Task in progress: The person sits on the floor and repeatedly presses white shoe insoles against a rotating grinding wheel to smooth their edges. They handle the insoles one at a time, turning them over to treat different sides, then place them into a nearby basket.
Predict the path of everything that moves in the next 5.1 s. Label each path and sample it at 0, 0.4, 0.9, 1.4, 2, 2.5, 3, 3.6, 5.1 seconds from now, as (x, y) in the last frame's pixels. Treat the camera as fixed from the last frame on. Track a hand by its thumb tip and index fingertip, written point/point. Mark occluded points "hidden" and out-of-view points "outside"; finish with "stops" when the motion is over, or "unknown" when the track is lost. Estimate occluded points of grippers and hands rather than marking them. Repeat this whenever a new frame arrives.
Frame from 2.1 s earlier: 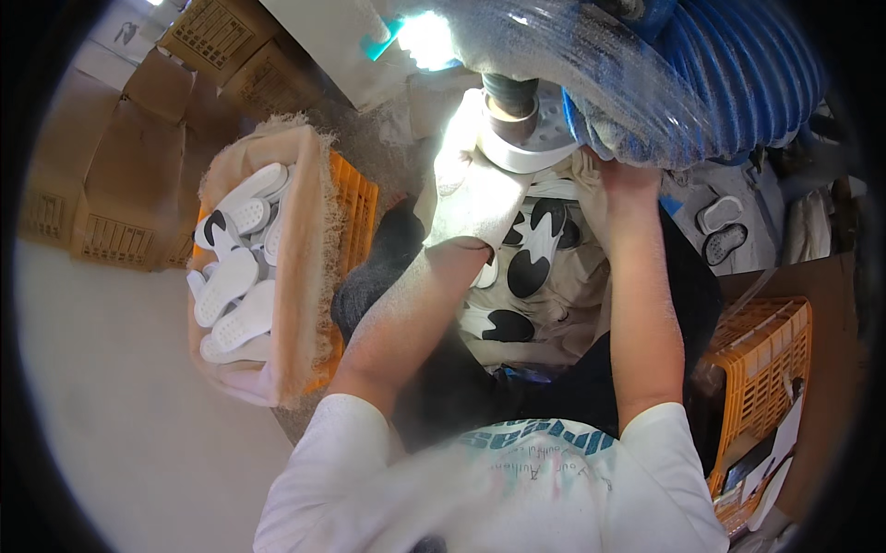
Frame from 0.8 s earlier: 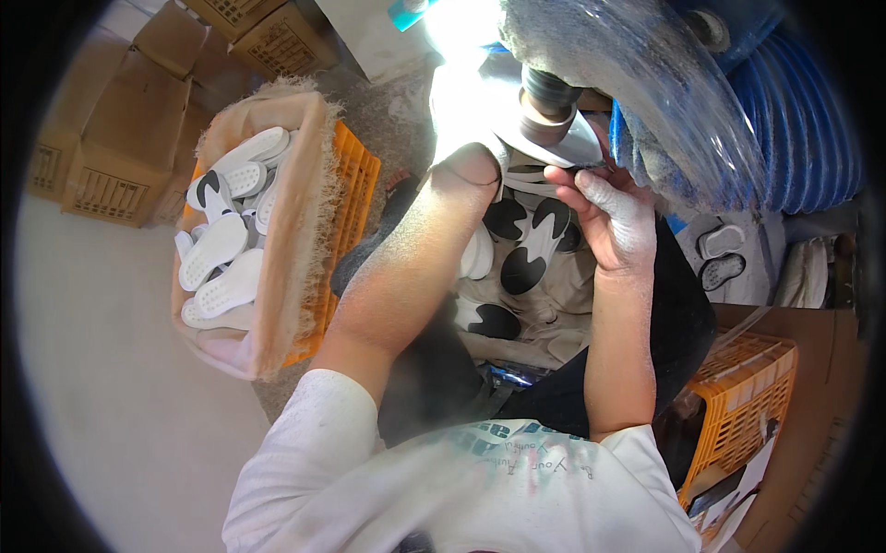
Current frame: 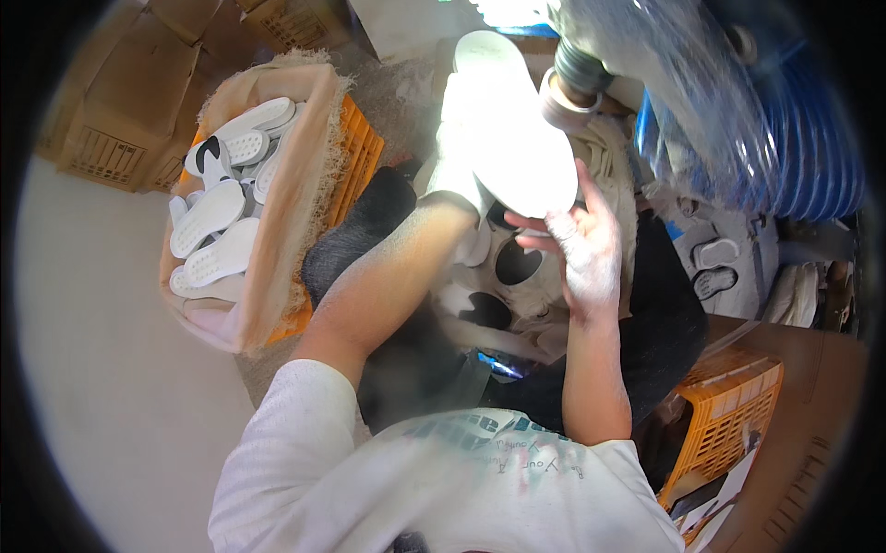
white shoe sole with black tread: (512, 124) (558, 220) (582, 192) (448, 148) (215, 172) (223, 273) stops
white shoe sole with black tread: (478, 307) (478, 307) (478, 307) (478, 307) (478, 307) (490, 268) (532, 186) (596, 174) (623, 206)
left hand: (526, 128)/(505, 95) (576, 141)/(574, 124) (532, 82)/(557, 88) (338, 71)/(370, 64) (284, 97)/(309, 87) (542, 186)/(542, 168) (485, 104)/(504, 106) (499, 71)/(531, 69) (528, 90)/(578, 89)
right hand: (549, 198)/(574, 165) (617, 340)/(641, 277) (648, 311)/(644, 252) (537, 257)/(523, 212) (514, 303)/(520, 289) (527, 259)/(534, 252) (579, 246)/(578, 219) (685, 239)/(678, 216) (667, 214)/(658, 190)

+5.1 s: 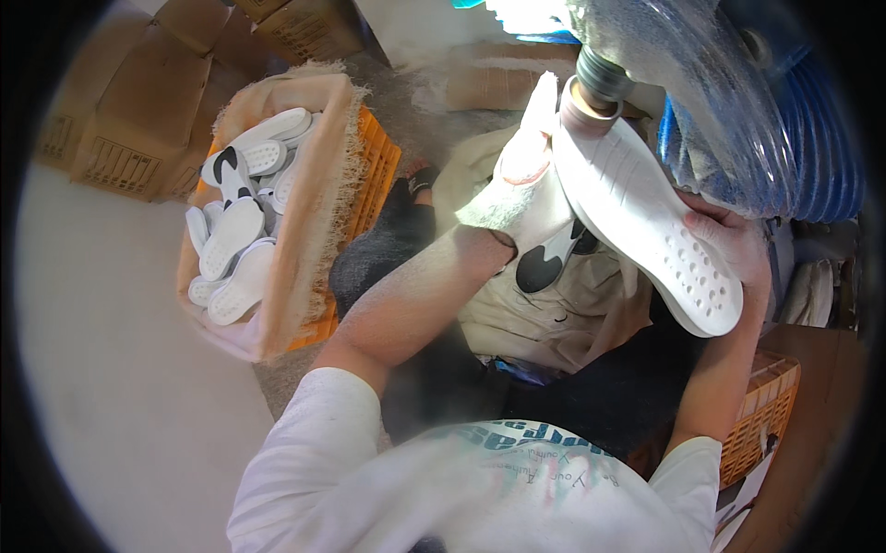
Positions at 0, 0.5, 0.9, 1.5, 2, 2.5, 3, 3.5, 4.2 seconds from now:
white shoe sole with black tread: (644, 214) (672, 228) (663, 228) (617, 228) (584, 147) (631, 156) (612, 227) (590, 151) (517, 83)
left hand: (546, 98)/(595, 95) (566, 133)/(588, 123) (580, 139)/(587, 122) (559, 165)/(552, 138) (553, 143)/(546, 115) (593, 144)/(585, 115) (593, 154)/(588, 125) (577, 107)/(573, 85) (517, 52)/(512, 41)
right hand: (685, 219)/(676, 194) (708, 200)/(710, 182) (699, 214)/(680, 194) (641, 186)/(640, 170) (627, 106)/(626, 88) (714, 191)/(705, 179) (623, 353)/(651, 293) (642, 235)/(639, 179) (598, 150)/(592, 111)

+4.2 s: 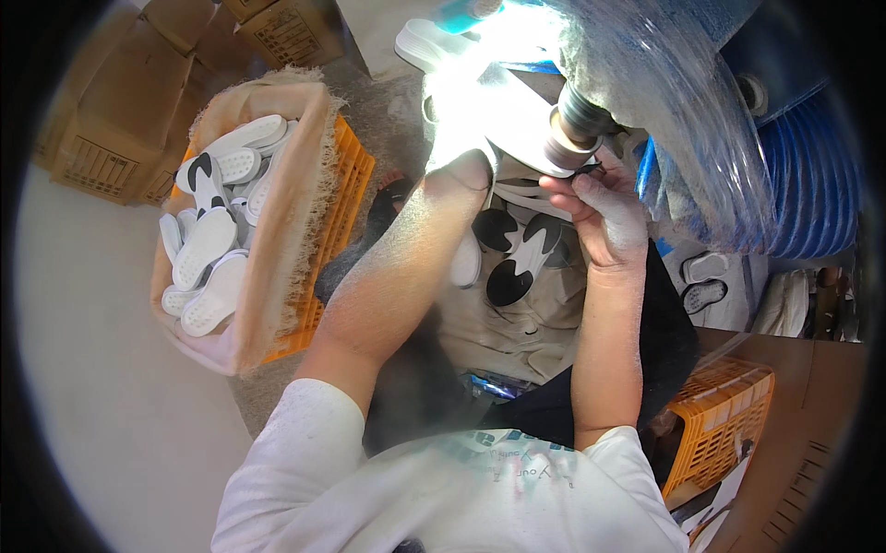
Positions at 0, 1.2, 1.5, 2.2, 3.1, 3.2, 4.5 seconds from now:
white shoe sole with black tread: (498, 104) (580, 247) (484, 148) (232, 152) stops
white shoe sole with black tread: (525, 260) (525, 260) (525, 260) (537, 259) (605, 231) (569, 184) (620, 234)
left hand: (500, 71)/(495, 59) (574, 157)/(587, 151) (436, 84)/(465, 85) (538, 304)/(559, 287) (529, 114)/(556, 115) (465, 67)/(508, 66) (510, 109)/(588, 113)
right hand: (576, 176)/(572, 135) (643, 381)/(644, 312) (557, 229)/(537, 208) (562, 254)/(552, 256) (665, 276)/(656, 247) (643, 244)/(632, 216) (662, 228)/(667, 200)

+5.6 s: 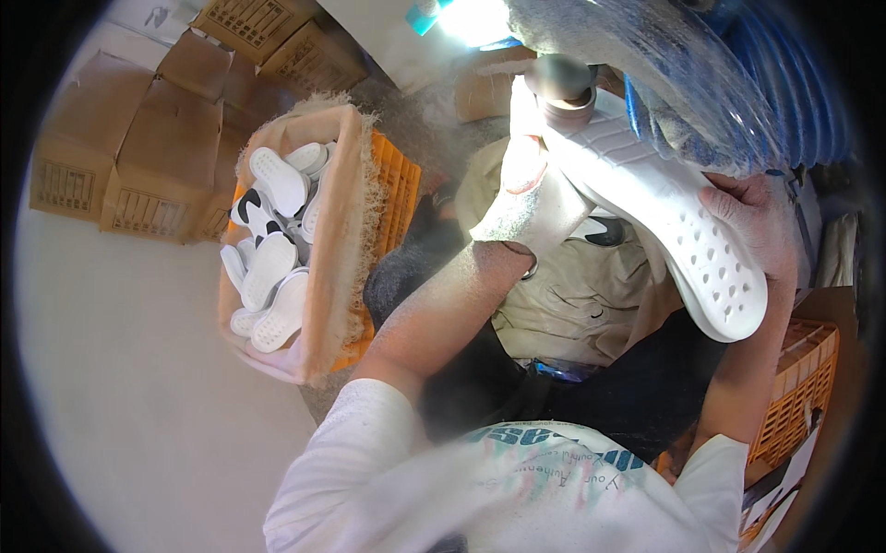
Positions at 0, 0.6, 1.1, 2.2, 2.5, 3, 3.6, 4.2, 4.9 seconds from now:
white shoe sole with black tread: (658, 214) (588, 206) (571, 142) (598, 197) (590, 151) (527, 97) (521, 112) (601, 229) (388, 136)
left hand: (532, 115)/(576, 99) (533, 132)/(551, 113) (563, 147)/(560, 120) (551, 120)/(565, 107) (529, 91)/(538, 80) (485, 56)/(496, 52) (460, 91)/(487, 82) (560, 116)/(584, 115) (347, 130)/(374, 97)
right hand: (699, 196)/(683, 180) (638, 154)/(628, 144) (592, 87)/(609, 62) (643, 302)/(662, 242) (648, 218)/(644, 169) (602, 147)/(598, 112) (587, 163)/(582, 128) (670, 353)/(689, 280) (565, 213)/(558, 214)

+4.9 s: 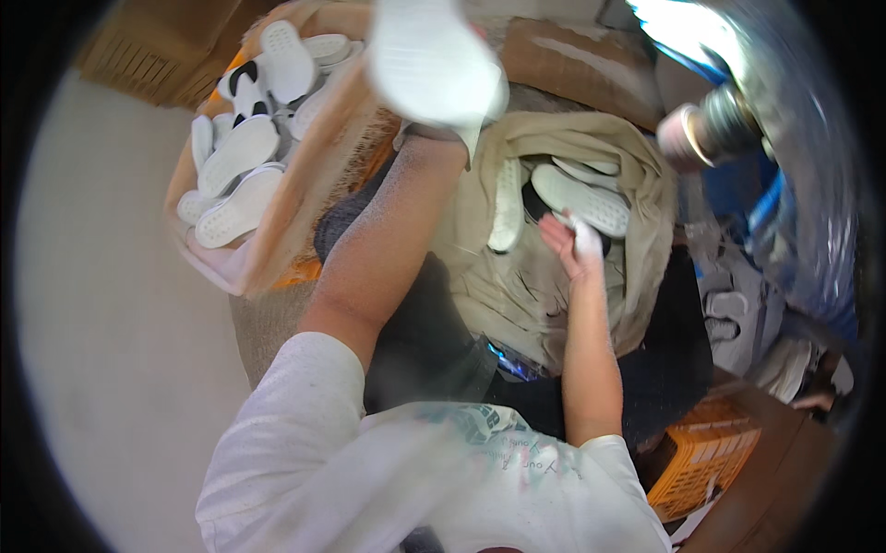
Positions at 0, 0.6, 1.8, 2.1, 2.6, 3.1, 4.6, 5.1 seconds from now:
white shoe sole with black tread: (432, 58) (278, 116) stops
white shoe sole with black tread: (507, 205) hidden (550, 276) (609, 235) (716, 257) (674, 233) (745, 301) (751, 300)
left hand: (407, 31)/(458, 12) (526, 79)/(547, 91) (580, 166)/(565, 166) (580, 129)/(581, 116) (645, 128)/(650, 108) (616, 139)/(622, 96) (643, 138)/(673, 143) (653, 143)/(676, 139)
right hand: (571, 212)/(561, 208) (533, 225)/(528, 228) (567, 286)/(573, 279) (627, 278)/(628, 248) (719, 313)/(724, 285) (687, 250)/(674, 218) (751, 262)/(755, 249) (740, 284)/(725, 269)

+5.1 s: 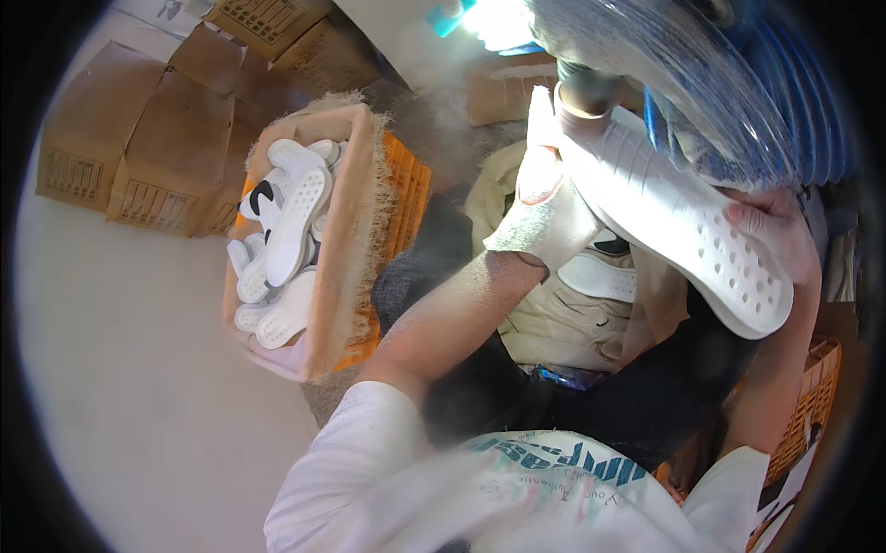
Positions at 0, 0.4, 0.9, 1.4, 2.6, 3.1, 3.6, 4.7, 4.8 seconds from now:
white shoe sole with black tread: (671, 221) (650, 227) (604, 195) (579, 137) (601, 166) (543, 98) (526, 98) (616, 202) (587, 171)
left hand: (570, 130)/(597, 112) (573, 143)/(582, 119) (575, 151)/(566, 123) (582, 143)/(565, 111) (565, 109)/(570, 101) (522, 56)/(523, 55) (505, 69)/(505, 61) (494, 109)/(549, 102) (476, 105)/(532, 96)
right hand: (726, 210)/(713, 204) (703, 211)/(693, 204) (640, 151)/(637, 133) (626, 110)/(639, 99) (651, 246)/(652, 188) (623, 164)/(616, 119) (595, 153)/(594, 111) (692, 316)/(686, 251) (672, 266)/(656, 218)

